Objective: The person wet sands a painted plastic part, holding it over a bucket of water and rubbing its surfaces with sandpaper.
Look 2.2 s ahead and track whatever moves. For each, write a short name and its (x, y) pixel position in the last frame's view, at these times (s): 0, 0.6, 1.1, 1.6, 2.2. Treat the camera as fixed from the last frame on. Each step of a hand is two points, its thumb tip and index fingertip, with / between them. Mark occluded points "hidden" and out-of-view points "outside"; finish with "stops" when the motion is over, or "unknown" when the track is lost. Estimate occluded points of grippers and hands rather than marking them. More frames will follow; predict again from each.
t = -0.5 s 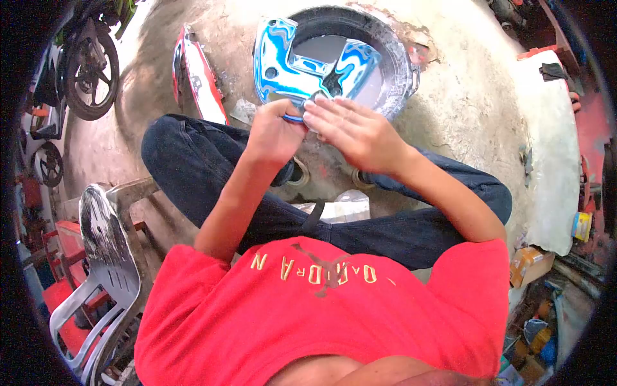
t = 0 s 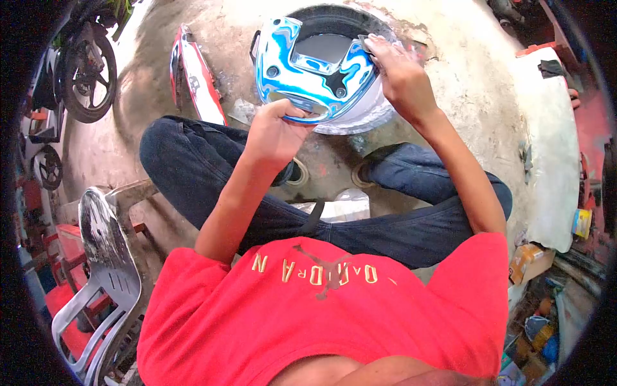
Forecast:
small gray sandpaper piece: (365, 43) (328, 75) (336, 72) hidden hidden
right hand: (383, 61)/(366, 38) (355, 105)/(332, 81) (360, 94)/(341, 73) (366, 80)/(353, 59) (365, 83)/(347, 61)

